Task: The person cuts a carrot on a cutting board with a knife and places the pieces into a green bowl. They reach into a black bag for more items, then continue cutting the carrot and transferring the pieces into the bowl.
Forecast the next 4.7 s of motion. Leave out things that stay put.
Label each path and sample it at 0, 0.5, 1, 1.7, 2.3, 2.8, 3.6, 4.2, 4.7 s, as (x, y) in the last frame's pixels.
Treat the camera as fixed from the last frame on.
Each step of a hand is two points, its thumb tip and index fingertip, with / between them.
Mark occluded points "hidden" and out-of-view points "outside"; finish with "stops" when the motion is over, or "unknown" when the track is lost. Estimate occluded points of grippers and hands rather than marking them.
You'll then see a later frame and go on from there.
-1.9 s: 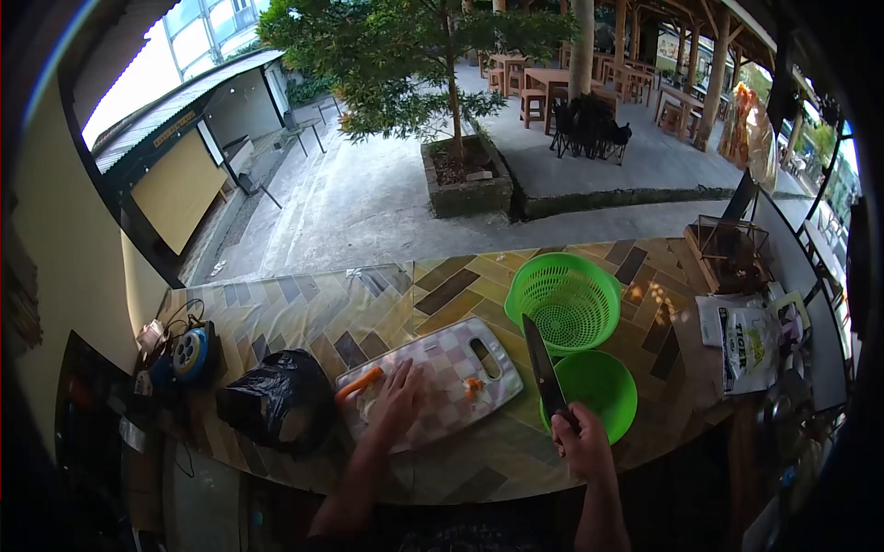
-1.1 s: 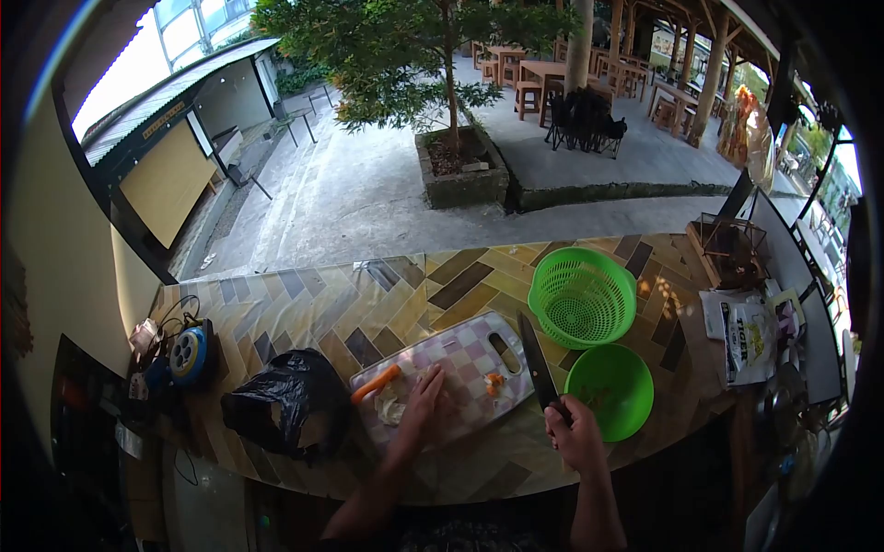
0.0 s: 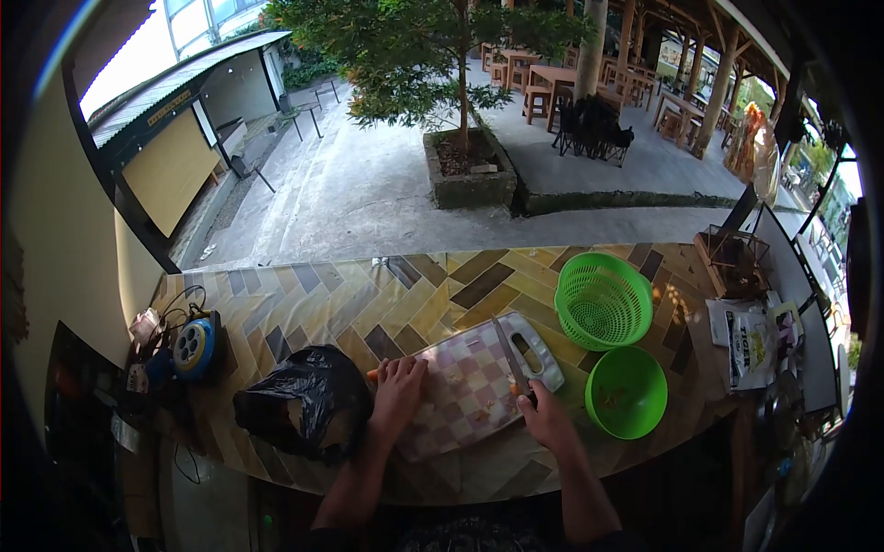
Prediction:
kitchen knife with wooden handle: (518, 375) (465, 372) (474, 382) stops
long carrot: (374, 374) (374, 374) (374, 374) (429, 349) (436, 410) stops
solid green bowl: (626, 392) (626, 392) (626, 392) (626, 392) (626, 392) (606, 404) (425, 488) (382, 491) (513, 480)
clump of carrot peelings: (613, 397) (613, 397) hidden hidden hidden (584, 434) (332, 467) hidden hidden
left hand: (423, 378)/(425, 364) (457, 399)/(460, 380) (568, 396)/(562, 378) (439, 354)/(433, 350) (586, 396)/(569, 377) (567, 413)/(558, 386) (375, 502)/(375, 468) (332, 502)/(334, 472) (455, 495)/(463, 453)
right hand: (523, 397)/(526, 386) (488, 406)/(488, 387) (611, 404)/(611, 395) (609, 406)/(604, 393) (612, 408)/(601, 393) (583, 447)/(573, 441) (340, 467)/(337, 457) (270, 399)/(268, 393) (478, 523)/(470, 503)

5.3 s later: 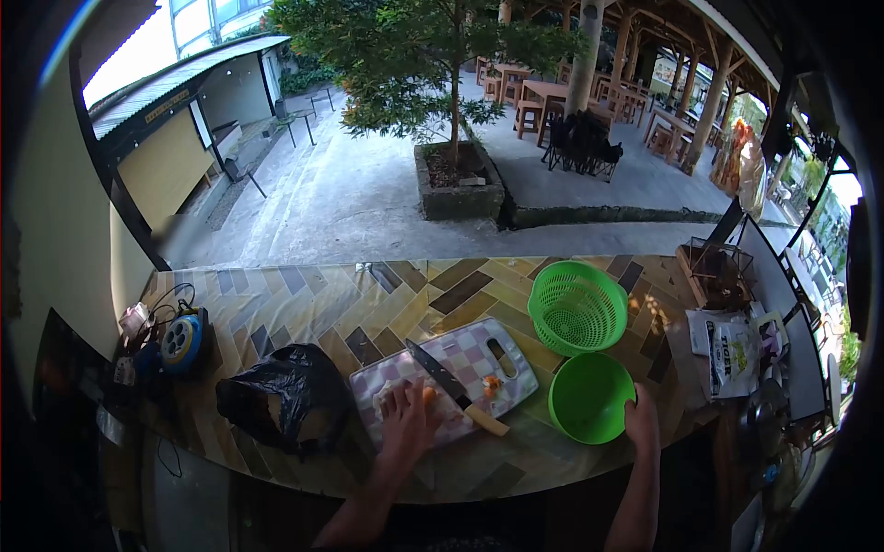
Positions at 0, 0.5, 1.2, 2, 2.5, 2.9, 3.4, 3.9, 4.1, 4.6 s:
kitchen knife with wooden handle: (452, 386) (448, 382) (511, 370) (532, 370) (556, 349) (443, 377) (408, 398) (408, 396) (399, 396) (401, 401)
long carrot: (421, 397) (370, 384) (396, 371) (485, 391) (439, 371) (434, 392) (391, 391) (390, 390) (381, 391) (382, 397)
pale cabbage piece: (384, 399) (384, 399) (451, 404) (522, 404) (563, 322) stops
left hand: (440, 410)/(423, 381) (379, 390)/(365, 377) (399, 382)/(393, 373) (495, 396)/(501, 392) (442, 385)/(436, 369) (453, 396)/(452, 393) (407, 393)/(405, 391) (406, 392)/(404, 390) (396, 394)/(394, 391) (398, 399)/(398, 394)
right hand: (629, 402)/(637, 385) (464, 416)/(472, 396) (507, 392)/(512, 388) (514, 408)/(515, 410) (556, 378)/(559, 380) (448, 431)/(458, 397) (487, 394)/(488, 377) (484, 388)/(491, 382) stops

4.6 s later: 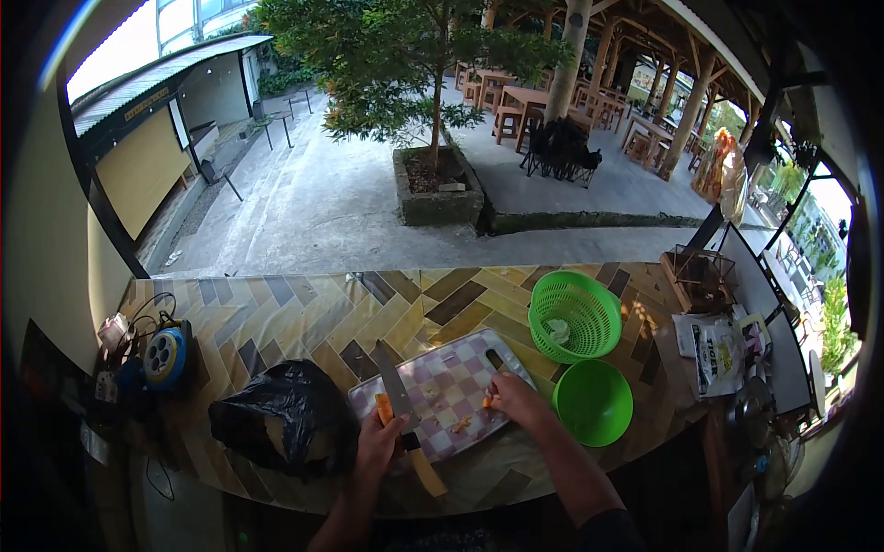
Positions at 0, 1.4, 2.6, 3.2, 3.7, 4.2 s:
kitchen knife with wooden handle: (403, 415) (431, 395) (400, 425) (472, 410) (477, 416) (478, 404)
long carrot: (384, 413) (416, 389) (383, 425) (454, 414) (382, 427) (375, 428)
small carrot pieces: (489, 402) (495, 398) (587, 411) stops
left hand: (404, 415)/(402, 410) (431, 399)/(425, 393) (399, 433)/(395, 425) (473, 421)/(466, 418) (394, 432)/(384, 424) (385, 435)/(378, 422)
right hand: (491, 401)/(495, 394) (497, 397)/(493, 401) (497, 375)/(501, 373) (474, 457)/(477, 444) (493, 445)/(501, 422) (486, 436)/(497, 411)

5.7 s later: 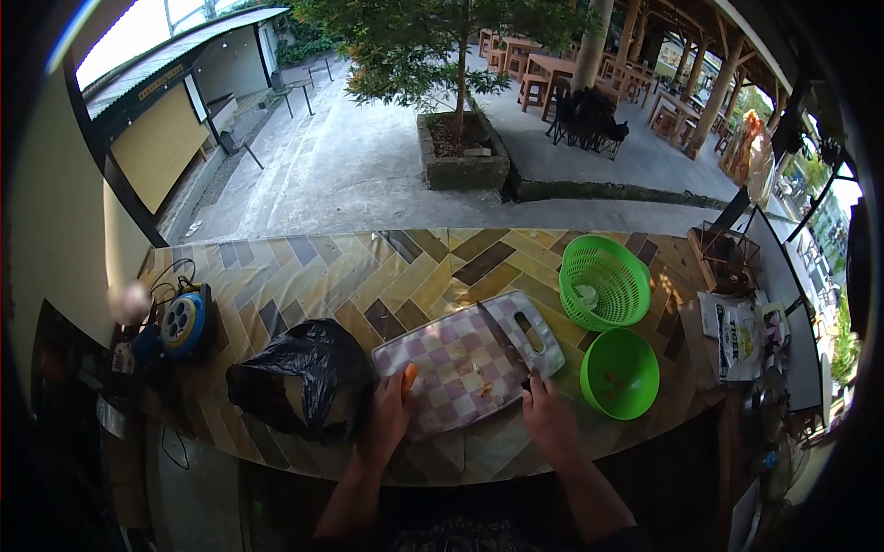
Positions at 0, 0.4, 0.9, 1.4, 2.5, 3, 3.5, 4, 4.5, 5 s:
kitchen knife with wooden handle: (515, 356) (525, 346) (525, 346) (525, 346) (525, 346) (525, 346) (528, 355) (534, 349) stops
long carrot: (407, 379) (414, 356) (409, 348) (408, 347) (436, 370) (418, 357) stops
left hand: (411, 395)/(409, 377) (412, 370)/(410, 356) (408, 363)/(405, 342) (407, 362)/(404, 343) (440, 399)/(437, 368) (429, 424)/(436, 404) (452, 436)/(461, 427) (462, 424)/(468, 417) (457, 430)/(464, 425) (460, 430)/(468, 419)
right hand: (523, 396)/(533, 374) (499, 375)/(505, 353) (484, 396)/(499, 371) (453, 363)/(462, 337) (481, 441)/(484, 432) (486, 384)/(483, 378) (534, 405)/(533, 393) (511, 414)/(519, 412) (489, 388)/(492, 382) (479, 456)/(481, 447)

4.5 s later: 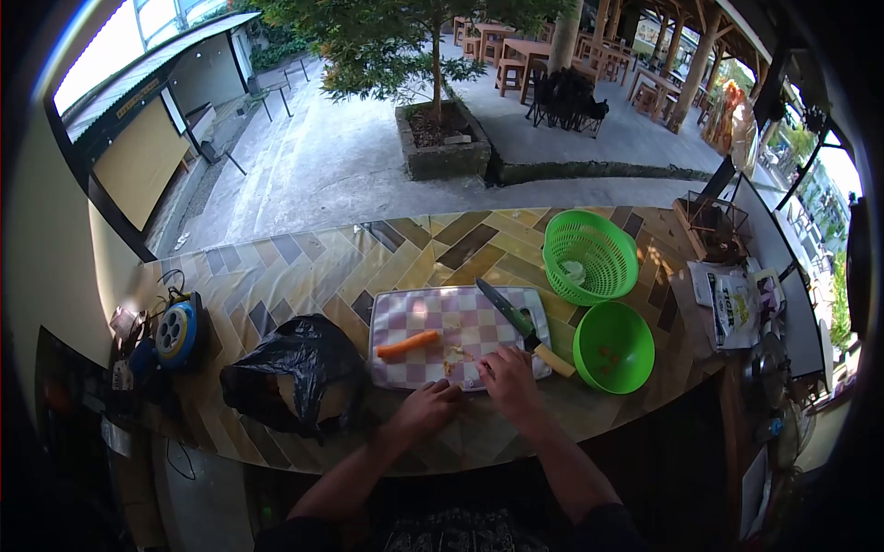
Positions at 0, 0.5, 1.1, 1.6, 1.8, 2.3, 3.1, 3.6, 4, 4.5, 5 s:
long carrot: (407, 344) (407, 344) (407, 344) (407, 344) (407, 344) (407, 344) (407, 344) (411, 343) (401, 319) (406, 324) (409, 358)
tiny vegetable scraps: (454, 359) (454, 359) (454, 359) (454, 359) (454, 359) (454, 359) (454, 359) (443, 358) (448, 371) (452, 383) (456, 391)
left hand: (452, 415)/(459, 410) (455, 415)/(462, 403) (439, 358)/(450, 340) (441, 454)/(453, 444) (444, 451)/(453, 443) (445, 368)/(451, 354) (388, 395)/(392, 391) (406, 354)/(401, 339) (404, 334)/(394, 322) (408, 338)/(395, 323) (414, 373)/(400, 357)
right hand: (480, 370)/(483, 364) (476, 440)/(478, 431) (481, 385)/(478, 374) (475, 441)/(475, 434) (474, 445)/(474, 437) (476, 385)/(475, 380) (406, 463)/(397, 453) (455, 379)/(450, 366) (438, 367)/(446, 338) (432, 380)/(428, 358) (496, 409)/(499, 380)

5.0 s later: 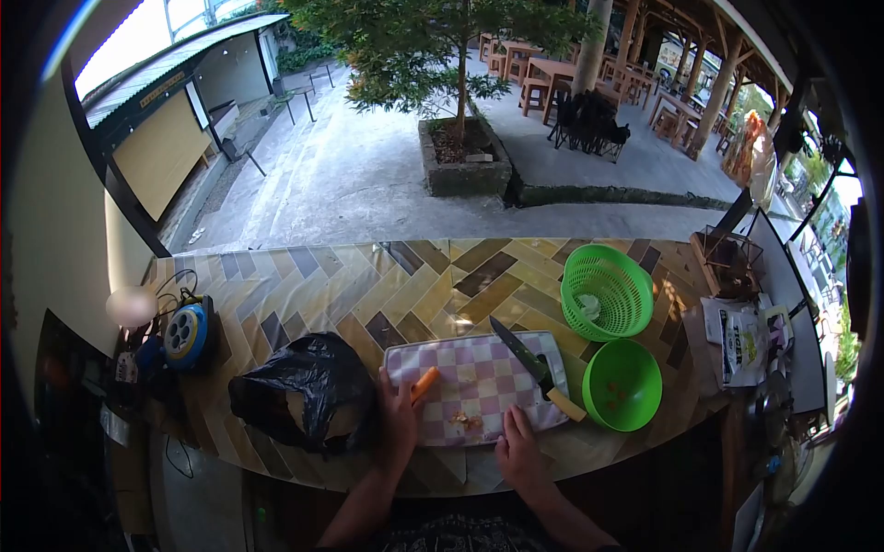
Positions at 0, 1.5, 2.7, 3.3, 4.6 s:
long carrot: (421, 385) (393, 406) (393, 406) (393, 406) (424, 391)
black plastic bag: (307, 393) (307, 393) (268, 387) (296, 392) (296, 392)
left hand: (424, 398)/(411, 381) (400, 453)/(390, 431) (185, 381)/(189, 377) (259, 458)/(239, 458) (427, 400)/(421, 383)
right hand: (502, 439)/(508, 411) (369, 422)/(355, 410) (339, 390)/(345, 392) (444, 399)/(437, 387) (492, 447)/(489, 420)

